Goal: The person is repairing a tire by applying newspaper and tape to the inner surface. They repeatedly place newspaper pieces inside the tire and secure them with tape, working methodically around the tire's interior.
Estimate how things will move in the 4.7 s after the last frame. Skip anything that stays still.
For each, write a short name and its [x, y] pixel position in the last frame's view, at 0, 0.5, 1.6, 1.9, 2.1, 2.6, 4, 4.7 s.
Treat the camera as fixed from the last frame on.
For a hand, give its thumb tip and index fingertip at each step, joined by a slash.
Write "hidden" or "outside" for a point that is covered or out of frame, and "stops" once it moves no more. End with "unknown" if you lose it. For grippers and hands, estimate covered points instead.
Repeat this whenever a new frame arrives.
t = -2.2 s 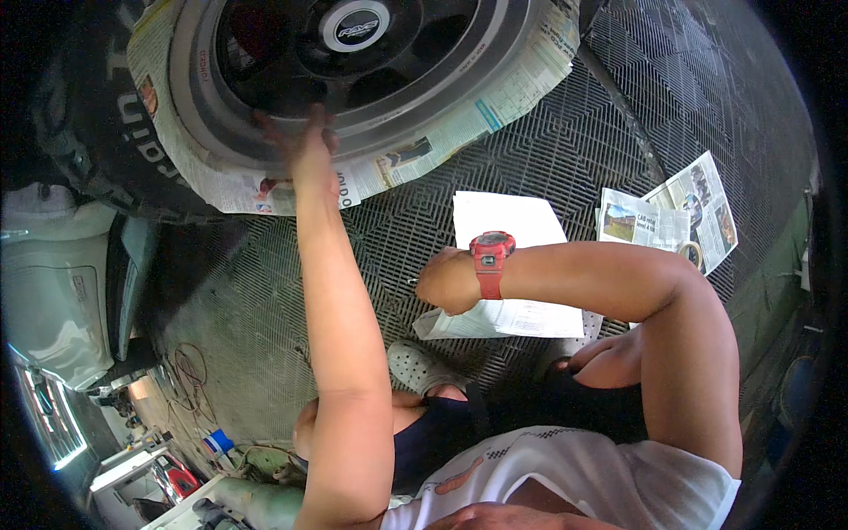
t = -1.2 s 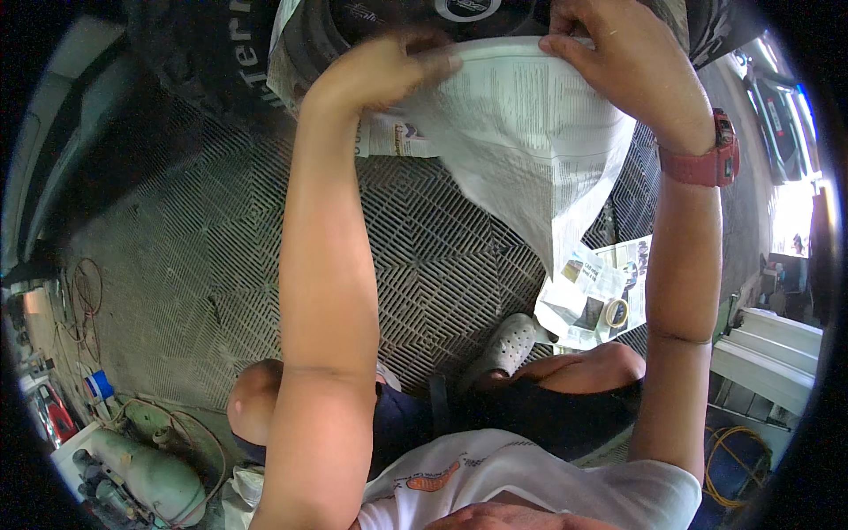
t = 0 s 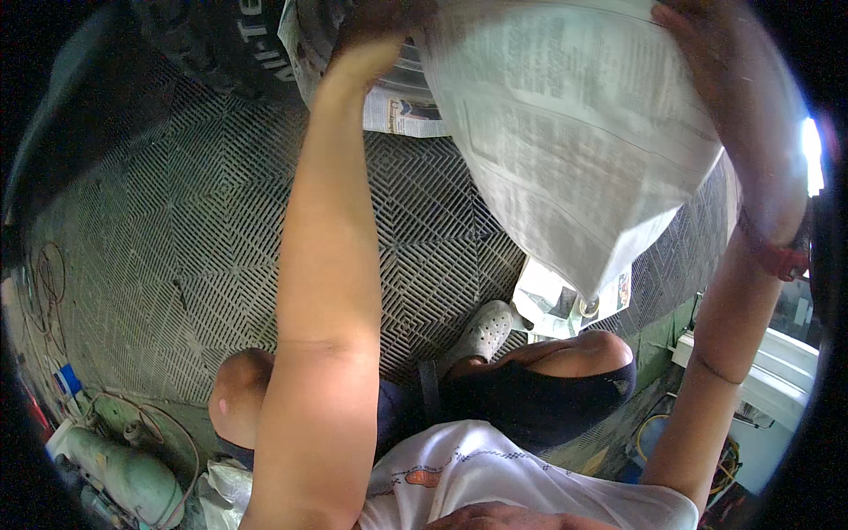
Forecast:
text-printed newspaper sheet: [570, 126] [519, 93] [503, 117] [488, 113] [483, 108] [484, 90] [472, 115] [497, 74]
left hand: [431, 5]/[421, 9] outside outside outside outside outside outside outside
right hand: [669, 26]/[684, 20] outside outside outside outside outside outside outside

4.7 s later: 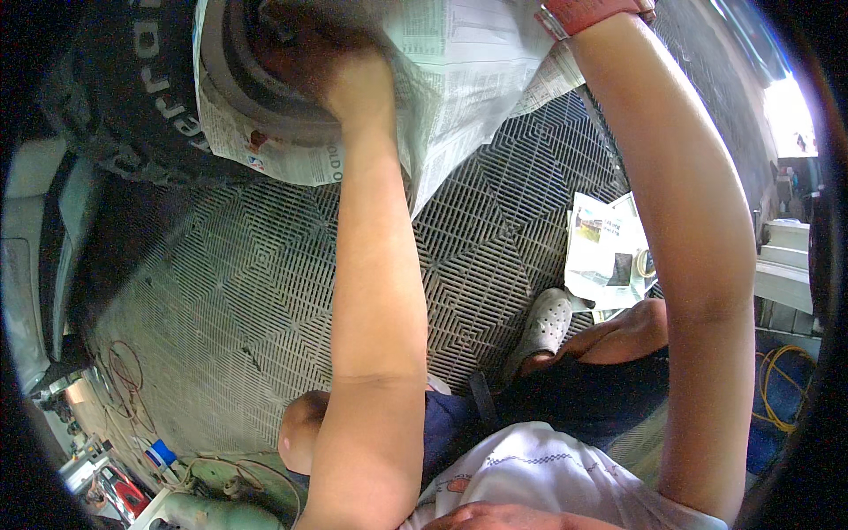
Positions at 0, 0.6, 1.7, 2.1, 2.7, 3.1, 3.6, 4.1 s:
text-printed newspaper sheet: [450, 73] [438, 76] [425, 103] [472, 94] [432, 81] [425, 85] [417, 87] [405, 94]
left hand: [342, 35]/[313, 18] [338, 47]/[321, 20] outside outside outside outside outside outside

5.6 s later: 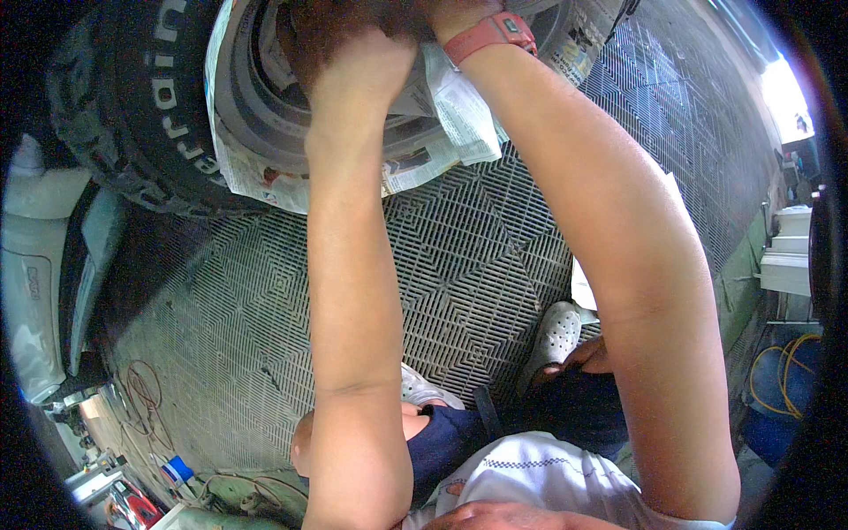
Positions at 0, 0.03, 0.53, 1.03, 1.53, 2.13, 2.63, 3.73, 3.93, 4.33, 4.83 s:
text-printed newspaper sheet: [427, 86] [424, 88] [427, 83] [410, 76] [426, 54] [431, 55] [426, 69] [439, 60] [438, 68] [427, 64] [429, 70]
left hand: [390, 20]/outside [387, 21]/outside [384, 5]/outside outside outside outside outside outside outside outside outside
right hand: outside outside outside outside outside outside outside [508, 2]/outside outside outside outside

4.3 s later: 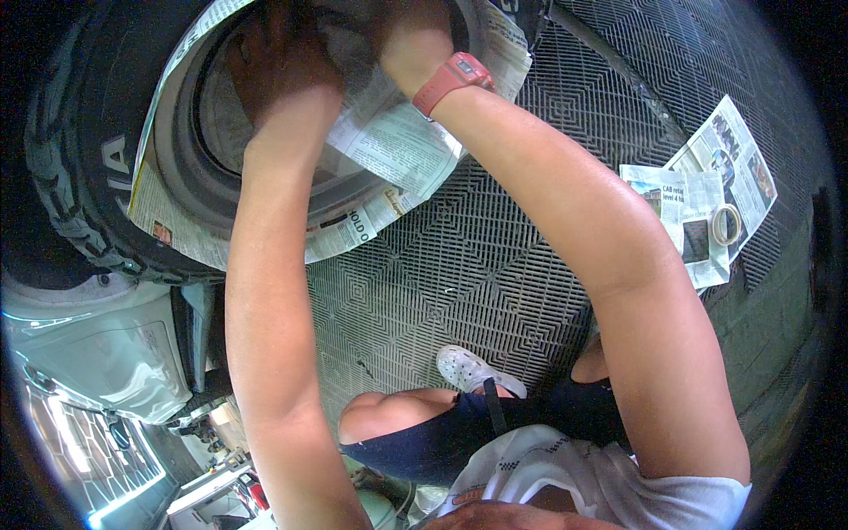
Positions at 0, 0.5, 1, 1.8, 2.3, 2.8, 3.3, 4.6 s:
text-printed newspaper sheet: [360, 113] [363, 119] [359, 129] [357, 130] [353, 129] [351, 129] [352, 129] [359, 127]
left hand: [318, 38]/outside [342, 28]/outside stops
right hand: outside [361, 2]/outside [344, 4]/outside [351, 14]/[356, 1] [363, 40]/[383, 12] [354, 32]/[365, 9] [349, 27]/[359, 10] [371, 18]/[381, 7]

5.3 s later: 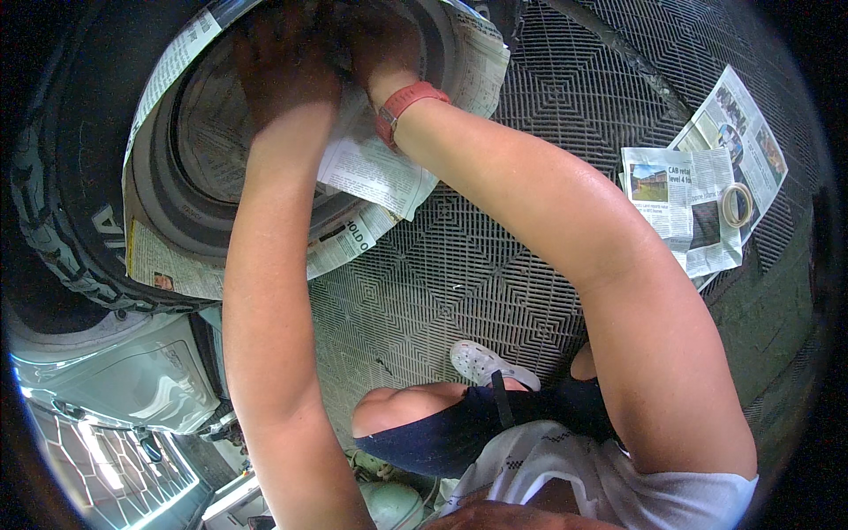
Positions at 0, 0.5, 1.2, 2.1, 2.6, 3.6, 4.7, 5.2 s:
text-printed newspaper sheet: [347, 136] [343, 133] [336, 117] [328, 130] stops
roll of masking tape: [737, 204] [737, 204] [737, 204] [735, 202] [649, 163] [397, 277] hidden [681, 221]
strip of masking tape: hidden hidden hidden hidden hidden [396, 272] [310, 187] [442, 68]
left hand: [316, 41]/[295, 7] [313, 38]/[302, 11] [332, 22]/outside [383, 250]/[369, 208] [394, 283]/[351, 235] [352, 267]/[346, 267] [296, 243]/[272, 203] [324, 147]/[346, 111]
right hand: [335, 24]/[343, 14] [342, 22]/[346, 15] [355, 57]/[363, 40] [734, 228]/[736, 217] [671, 158]/[661, 144] [441, 288]/[443, 265] [349, 183]/[350, 155] [417, 62]/[426, 52]

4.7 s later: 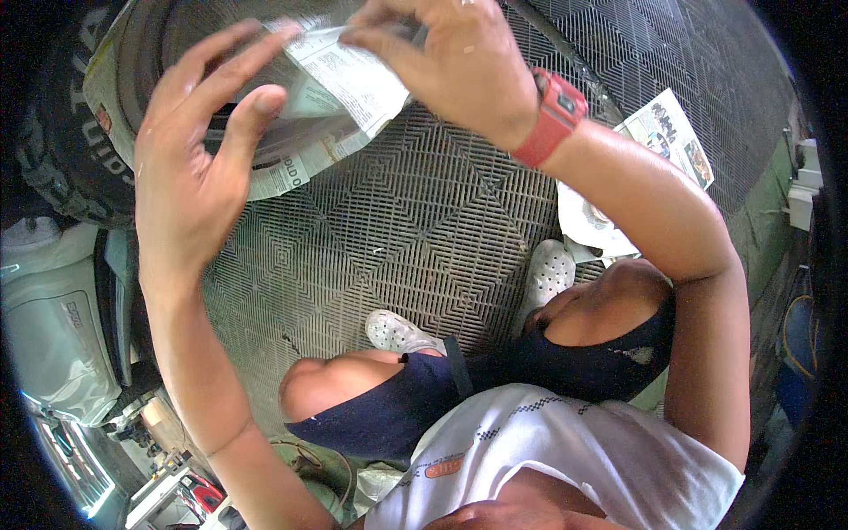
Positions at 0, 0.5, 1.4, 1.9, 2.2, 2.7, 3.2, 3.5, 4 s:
text-printed newspaper sheet: [298, 66] [291, 58] [296, 47] [258, 31] [254, 31] [254, 30] [250, 28] [246, 27] [251, 21]
strip of masking tape: [322, 33] [437, 8] [392, 47] [369, 38] [367, 33] outside outside hidden hidden
left hand: [282, 85]/[272, 40] [291, 61]/[324, 33] [322, 34]/[356, 15] [334, 23]/outside [335, 16]/outside [328, 2]/outside outside outside outside
right hand: [361, 41]/[367, 21] outside [352, 62]/[399, 51] [336, 39]/[376, 42] [347, 34]/[374, 33] outside/[374, 4] outside outside outside

